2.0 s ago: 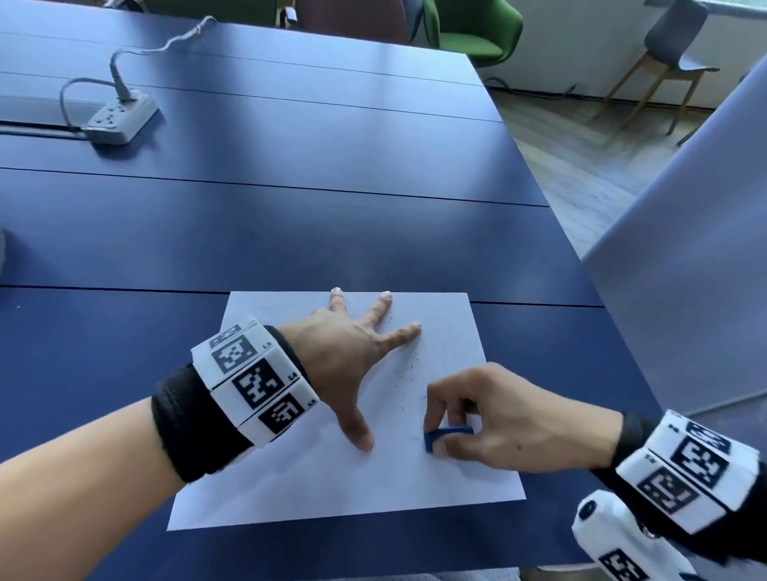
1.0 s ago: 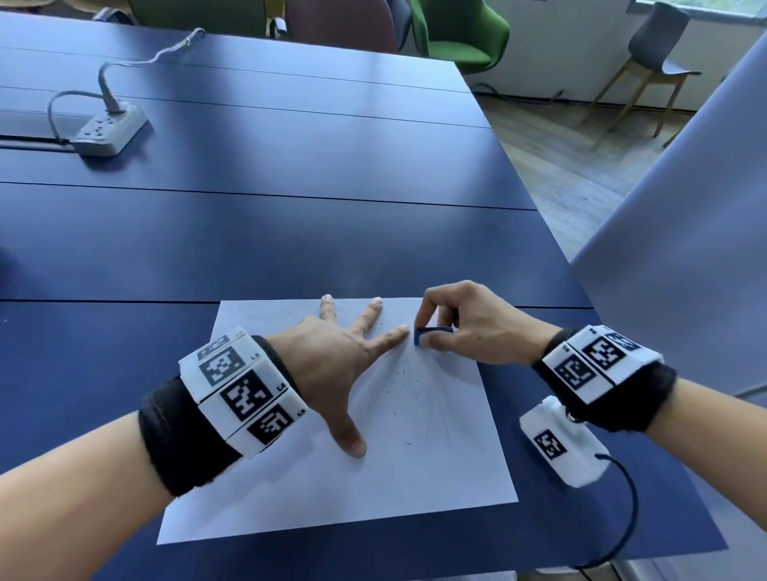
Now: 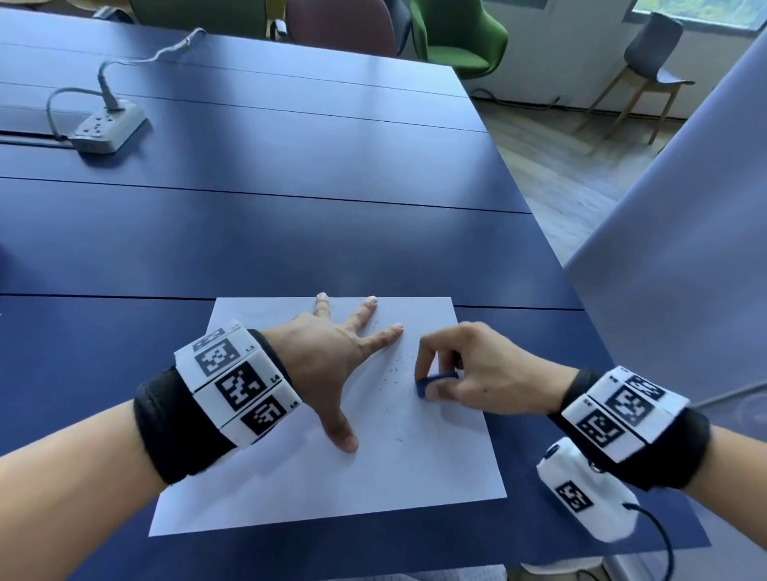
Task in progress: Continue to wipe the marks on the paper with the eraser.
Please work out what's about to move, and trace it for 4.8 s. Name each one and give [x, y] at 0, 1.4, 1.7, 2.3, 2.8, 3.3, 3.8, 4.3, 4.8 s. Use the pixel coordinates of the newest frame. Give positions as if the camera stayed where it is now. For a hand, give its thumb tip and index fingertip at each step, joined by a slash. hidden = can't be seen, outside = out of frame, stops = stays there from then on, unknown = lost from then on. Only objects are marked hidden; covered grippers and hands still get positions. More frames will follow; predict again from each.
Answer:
blue eraser: [433, 383] [430, 430] [430, 427] [429, 337] [434, 368] [434, 351] [443, 408] [445, 401] [440, 348]
right hand: [428, 393]/[423, 385] [420, 433]/[422, 427] [419, 436]/[420, 426] [418, 344]/[420, 338] [427, 375]/[428, 369] [425, 357]/[427, 353] [436, 418]/[435, 408] [436, 413]/[436, 403] [429, 356]/[431, 350]

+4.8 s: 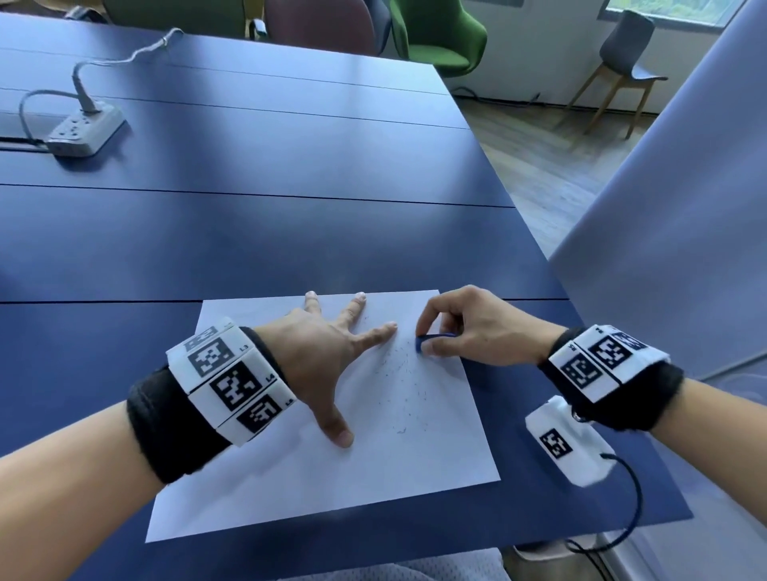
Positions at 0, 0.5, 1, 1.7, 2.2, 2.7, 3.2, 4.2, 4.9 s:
blue eraser: [430, 340] [431, 331] [437, 352] [433, 351] [438, 334] [436, 338] [447, 377] [443, 391] [447, 362]
right hand: [421, 348]/[422, 342] [422, 339]/[426, 335] [428, 358]/[430, 352] [427, 357]/[427, 351] [430, 342]/[434, 336] [431, 344]/[431, 337] [442, 383]/[442, 377] [437, 399]/[432, 392] [442, 369]/[442, 365]

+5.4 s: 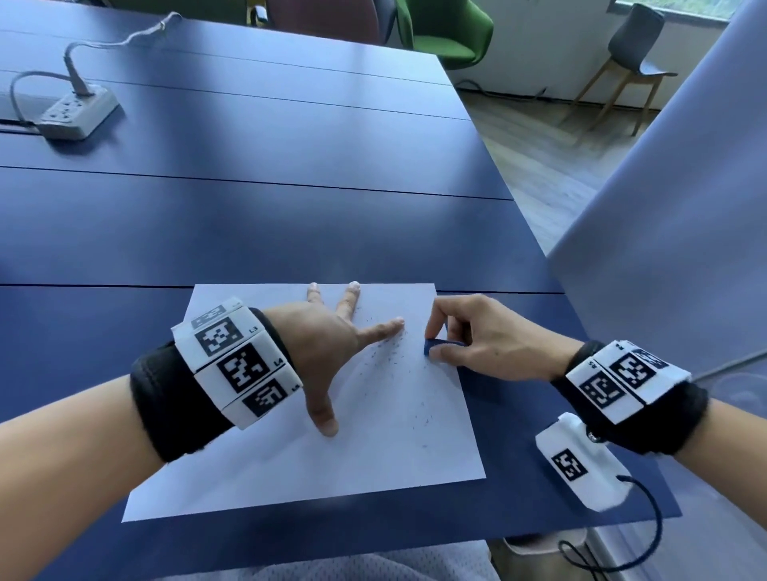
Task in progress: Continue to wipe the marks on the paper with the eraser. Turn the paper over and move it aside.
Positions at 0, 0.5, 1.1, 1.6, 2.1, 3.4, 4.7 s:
blue eraser: [439, 346] [442, 372] [432, 380] [427, 343] [422, 301] hidden [455, 285]
white sheet of paper: [310, 388] [310, 388] [310, 388] [310, 388] [310, 388] [316, 382] [247, 219]
left hand: [327, 437]/[399, 317] [329, 438]/[401, 315] [329, 440]/[399, 317] [327, 437]/[395, 313] [328, 439]/[367, 300] [321, 420]/[336, 285] [40, 119]/[39, 108]
right hand: [431, 353]/[434, 346] [434, 377]/[432, 370] [424, 385]/[423, 377] [419, 348]/[423, 342] [433, 303]/[423, 300] [417, 298]/[416, 291] [453, 180]/[445, 136]

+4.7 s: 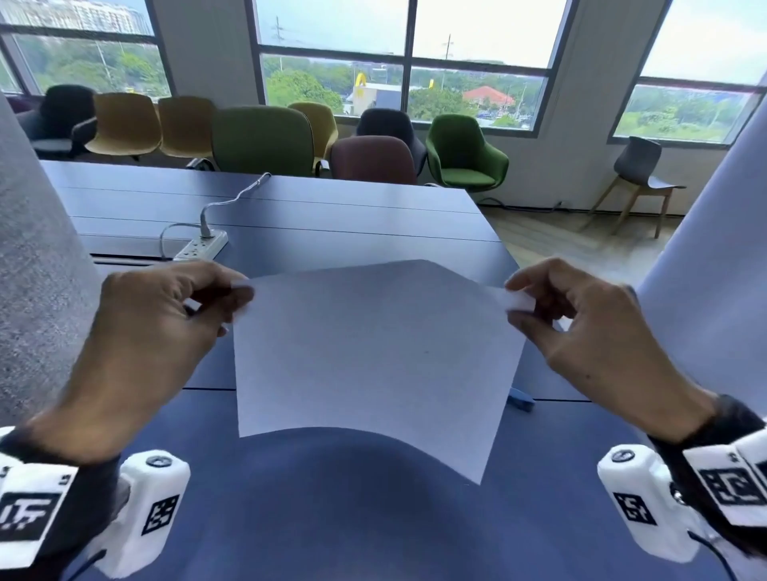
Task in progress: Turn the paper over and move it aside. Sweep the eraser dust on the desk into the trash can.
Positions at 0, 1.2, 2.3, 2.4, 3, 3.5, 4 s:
blue eraser: [519, 399] [513, 392] [493, 347] stops
white sheet of paper: [378, 353] [400, 285] [434, 339] stops
left hand: [248, 288]/[262, 288] [309, 206]/[311, 213] [351, 273]/[337, 274] [334, 301]/[321, 304] [240, 515]/[180, 474] [340, 473]/[297, 412] [445, 502]/[394, 424]
right hand: [509, 317]/[502, 290] [516, 400]/[531, 390] [495, 351]/[498, 350] [504, 363]/[508, 362] [516, 578]/[521, 516] outside/[517, 486] outside/[520, 494]

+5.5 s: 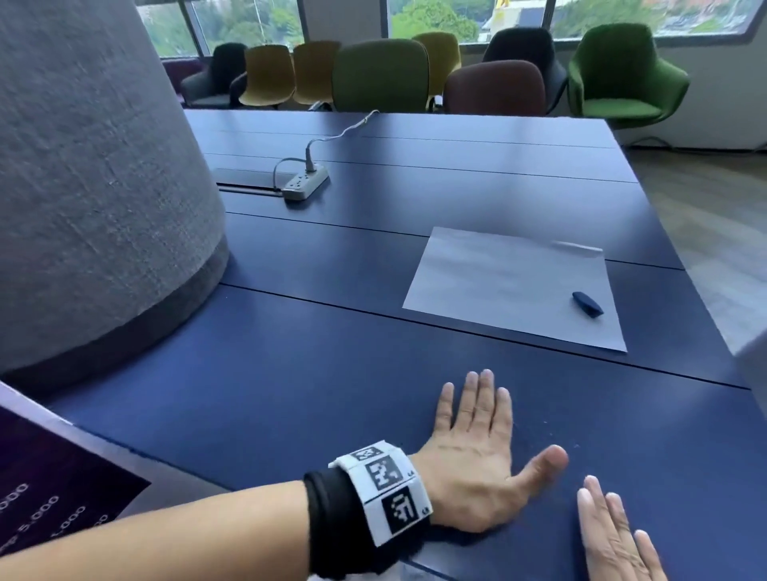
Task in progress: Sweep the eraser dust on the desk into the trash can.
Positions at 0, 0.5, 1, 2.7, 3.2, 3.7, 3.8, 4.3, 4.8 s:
eraser dust: [542, 431] [764, 516] stops
left hand: [577, 460]/[504, 388] [488, 439]/[453, 359] [560, 308]/[534, 310] [551, 434]/[525, 357] outside/[737, 451] [665, 303]/[652, 328] [596, 309]/[610, 313] [732, 413]/[628, 366] [657, 407]/[609, 362]

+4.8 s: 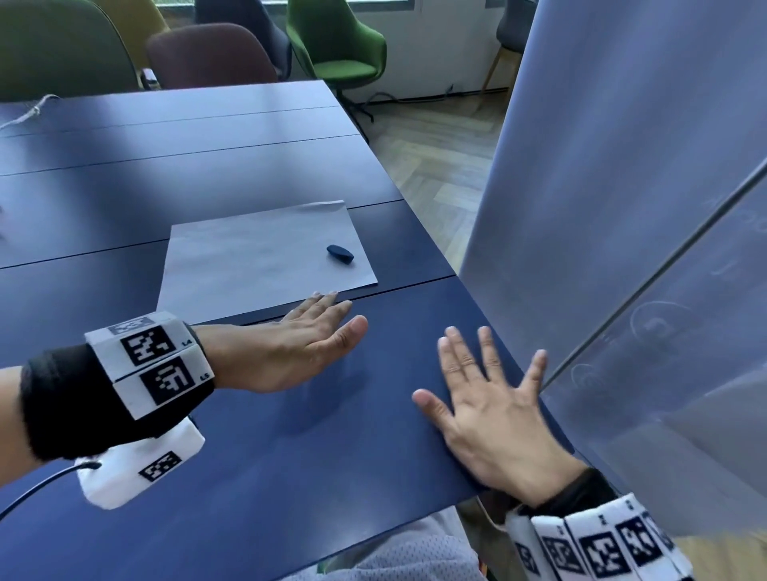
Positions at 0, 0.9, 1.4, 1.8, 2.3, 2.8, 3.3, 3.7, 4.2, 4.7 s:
gray-brown plastic trash can: [494, 509] [494, 509] [494, 509] [494, 509] [494, 509] [556, 428] [741, 336] [750, 439] outside [751, 466]
left hand: [368, 328]/[352, 301] [384, 356]/[360, 320] [405, 376]/[382, 325] [422, 404]/[434, 302] [410, 409]/[436, 309] [409, 410]/[437, 313] [448, 366]/[417, 302] [492, 388]/[443, 318] [654, 408]/[585, 339] [644, 442]/[574, 377]
right hand: [419, 391]/[443, 330] [423, 416]/[445, 357] [418, 456]/[434, 390] [550, 373]/[540, 345] [539, 503]/[560, 526] [520, 516]/[516, 511] [596, 469]/[611, 486] [615, 526]/[633, 546] [578, 509]/[611, 545] [577, 506]/[608, 547]

